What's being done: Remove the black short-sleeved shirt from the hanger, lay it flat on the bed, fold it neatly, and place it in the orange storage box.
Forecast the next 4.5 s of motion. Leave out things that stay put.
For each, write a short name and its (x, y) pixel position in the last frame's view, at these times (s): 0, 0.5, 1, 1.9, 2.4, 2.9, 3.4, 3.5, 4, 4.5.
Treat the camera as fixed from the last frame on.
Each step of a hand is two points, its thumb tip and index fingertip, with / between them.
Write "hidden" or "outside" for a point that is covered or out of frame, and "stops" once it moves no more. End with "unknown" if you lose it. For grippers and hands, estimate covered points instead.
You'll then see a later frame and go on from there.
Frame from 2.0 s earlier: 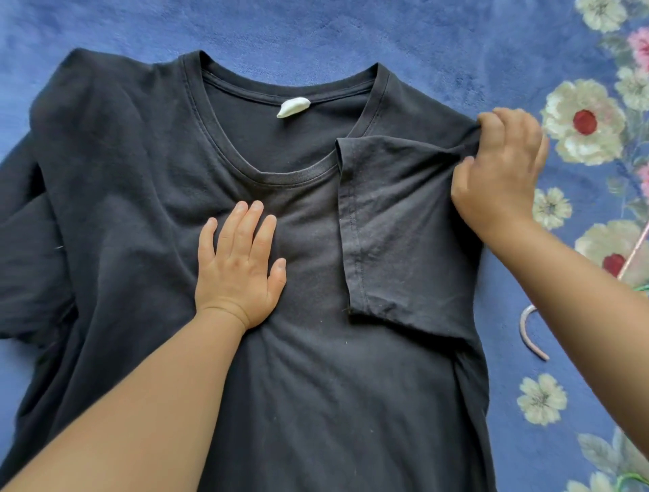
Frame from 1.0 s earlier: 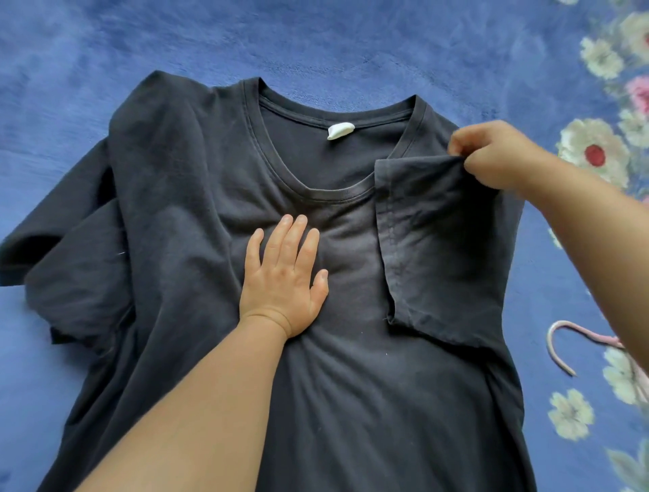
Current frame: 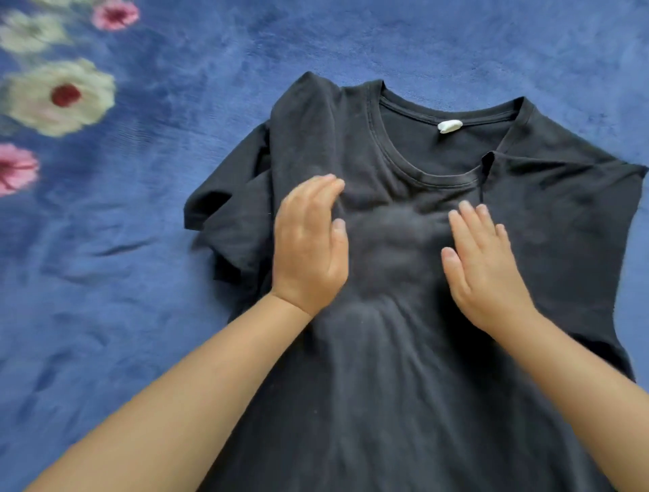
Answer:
black short-sleeved shirt: (416, 340) (369, 364) (350, 375) (348, 387) (378, 360) (411, 361) (426, 359) (428, 358) (414, 348) (422, 348)
left hand: (333, 215)/(334, 174) (128, 148)/(134, 140) (129, 220)/(128, 225) (116, 182)/(149, 188) (325, 222)/(315, 191) (249, 267)/(239, 217) (249, 309)/(256, 312) (255, 308)/(266, 301) (253, 306)/(261, 312) (263, 305)/(268, 271)
right hand: (439, 248)/(450, 217) (342, 281)/(356, 254) (339, 279)/(360, 251) (336, 278)/(351, 241) (401, 261)/(383, 241) (324, 178)/(364, 139) (366, 156)/(365, 152) (346, 137)/(342, 123) (258, 89)/(271, 99) (362, 116)/(401, 144)

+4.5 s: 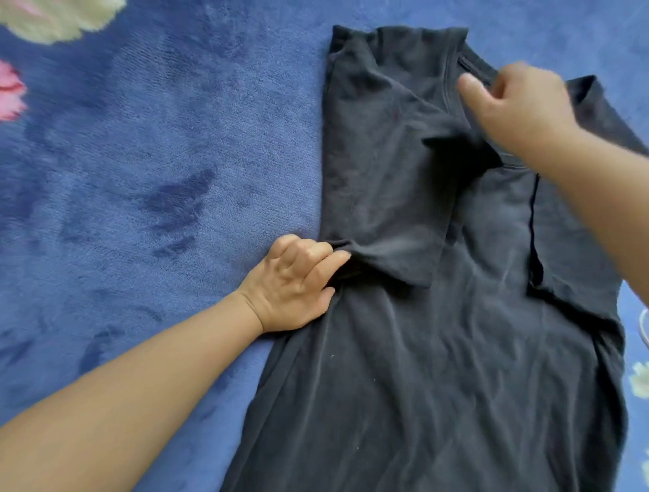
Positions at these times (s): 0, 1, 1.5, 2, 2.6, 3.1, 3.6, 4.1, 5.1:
black short-sleeved shirt: (456, 314) (439, 330) (421, 334) (447, 323) (457, 304) (455, 296) (442, 314) (409, 318) (409, 318)
left hand: (330, 277)/(343, 244) (328, 272)/(356, 260) (318, 288)/(342, 291) (307, 193)/(290, 161) (305, 191)/(293, 154) (304, 189)/(293, 151) (297, 189)/(286, 152) (322, 182)/(284, 140) outside
right hand: (461, 77)/(490, 116) (419, 235)/(431, 241) (437, 281)/(446, 270) (446, 153)/(459, 122) (397, 70)/(392, 57) (313, 45)/(328, 51) (380, 189)/(390, 150) (437, 230)/(432, 195) outside

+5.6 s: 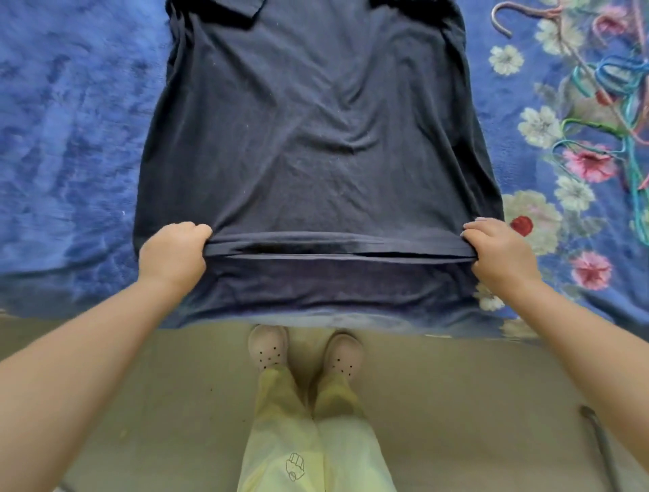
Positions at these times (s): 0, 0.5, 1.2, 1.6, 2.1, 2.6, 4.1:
black short-sleeved shirt: (319, 122) (329, 154) (334, 165) (337, 157) (335, 164) (331, 175) (318, 105)
left hand: (177, 248)/(189, 242) (159, 268)/(151, 289) (122, 80)/(166, 90) outside outside outside (314, 163)/(306, 124)
right hand: (493, 270)/(472, 248) (497, 289)/(504, 309) (526, 113)/(505, 118) outside/(528, 1) outside outside (500, 189)/(499, 184)

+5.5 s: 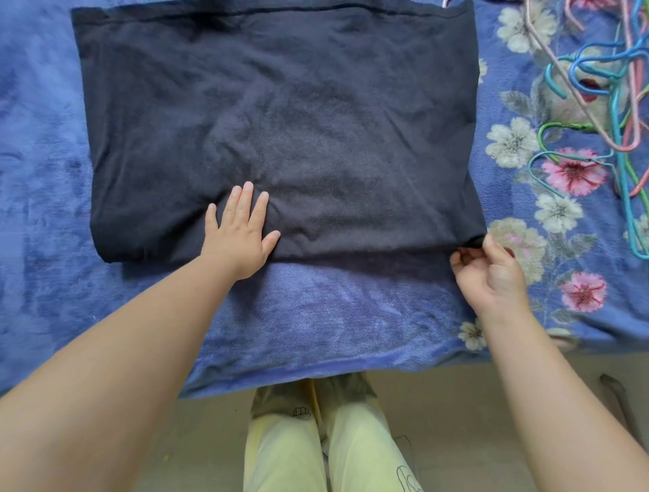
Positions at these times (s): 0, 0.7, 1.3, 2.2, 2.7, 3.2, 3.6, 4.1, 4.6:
black short-sleeved shirt: (284, 132) (276, 130) (272, 132) (295, 135) (291, 139) (287, 144) (277, 127) (289, 102) (297, 157)
left hand: (275, 227)/(259, 187) (275, 227)/(259, 188) (274, 228)/(258, 188) (106, 222)/(119, 237) (121, 240)/(100, 206) (333, 156)/(351, 133) (417, 97)/(482, 65) (403, 84)/(413, 82) (307, 64)/(333, 67)
right hand: (478, 229)/(476, 228) (445, 200)/(443, 205) (438, 206)/(439, 229) (467, 214)/(458, 235) (448, 201)/(450, 223) (421, 238)/(430, 247) (434, 216)/(430, 248) (437, 210)/(448, 243) (419, 200)/(429, 206)

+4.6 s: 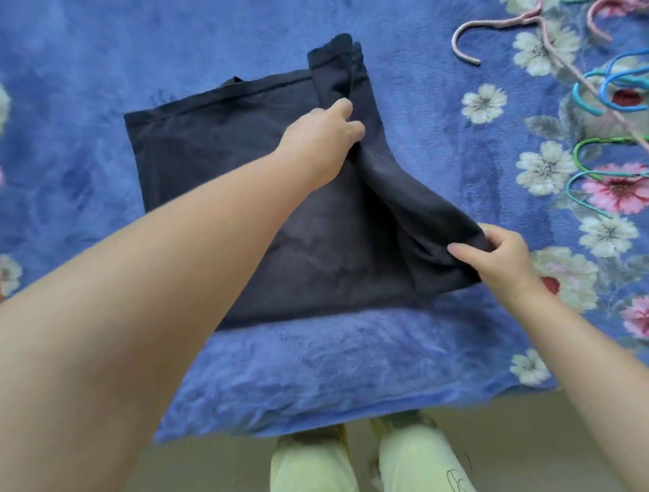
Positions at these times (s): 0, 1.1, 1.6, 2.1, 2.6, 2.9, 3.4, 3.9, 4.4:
black short-sleeved shirt: (319, 208) (212, 205) (221, 205) (193, 142) (187, 134) (201, 138) (154, 178) outside outside
left hand: (318, 135)/(343, 129) (135, 258)/(179, 238) (160, 276)/(193, 271) (127, 143)/(130, 155) (120, 121)/(115, 106) (176, 136)/(142, 115) (141, 188)/(167, 176) outside outside
right hand: (444, 247)/(454, 249) (262, 305)/(242, 282) (323, 265)/(280, 250) (255, 113)/(254, 133) (245, 108)/(246, 78) (242, 108)/(261, 71) (210, 163)/(234, 171) outside outside

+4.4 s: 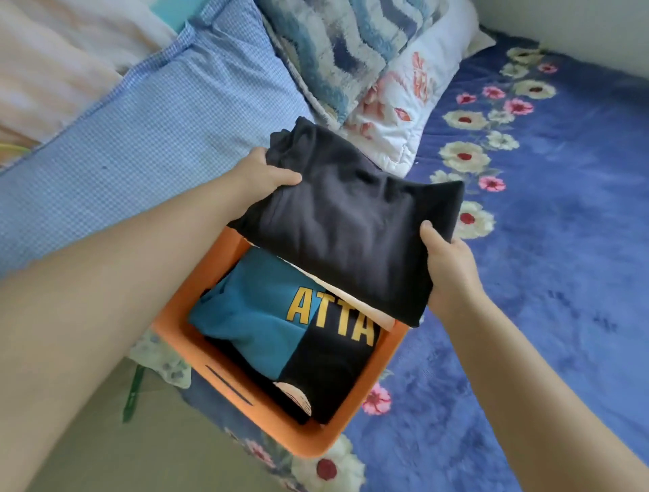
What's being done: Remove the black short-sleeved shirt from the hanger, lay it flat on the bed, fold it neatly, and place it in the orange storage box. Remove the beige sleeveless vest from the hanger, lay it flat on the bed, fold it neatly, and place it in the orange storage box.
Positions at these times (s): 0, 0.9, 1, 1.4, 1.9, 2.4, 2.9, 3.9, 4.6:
black short-sleeved shirt: (350, 218) (336, 215) (338, 214) (346, 235) (346, 235) hidden hidden hidden hidden
left hand: (304, 171)/(283, 156) (334, 215)/(334, 195) (335, 214)/(334, 193) (327, 207)/(331, 192) outside unknown
right hand: (420, 221)/(413, 221) (367, 238)/(379, 221) (368, 236)/(379, 220) (400, 222)/(393, 206) unknown

